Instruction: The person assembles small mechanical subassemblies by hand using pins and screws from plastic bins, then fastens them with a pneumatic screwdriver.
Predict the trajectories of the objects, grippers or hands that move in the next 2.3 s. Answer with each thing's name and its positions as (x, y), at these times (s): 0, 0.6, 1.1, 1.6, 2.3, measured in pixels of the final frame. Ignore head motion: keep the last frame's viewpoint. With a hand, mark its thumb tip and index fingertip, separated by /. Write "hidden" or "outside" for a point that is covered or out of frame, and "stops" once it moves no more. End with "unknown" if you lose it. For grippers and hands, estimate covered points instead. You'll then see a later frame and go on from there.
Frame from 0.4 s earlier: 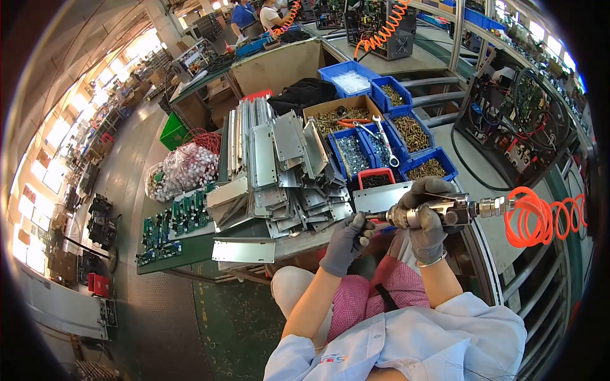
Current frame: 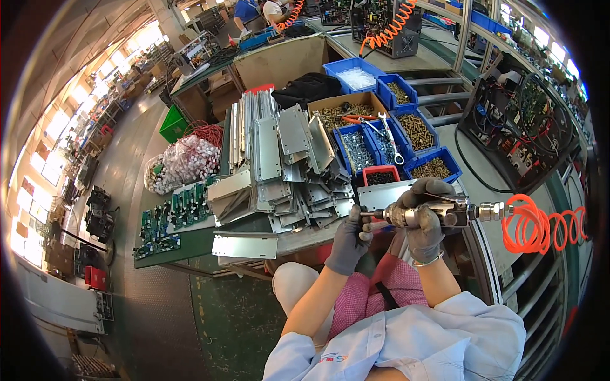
pneumatic screwdriver with orange coiled hose: (436, 214) (436, 203) (426, 180) (405, 177) (372, 164)
left hand: (351, 207)/(363, 213) (363, 206)/(370, 201) (376, 206)/(376, 197) (364, 194)/(359, 209) (357, 199)/(360, 205)
right hand: (422, 209)/(431, 185) (429, 195)/(433, 172) (415, 170)/(417, 160) (392, 175)/(388, 161) (355, 175)/(352, 165)

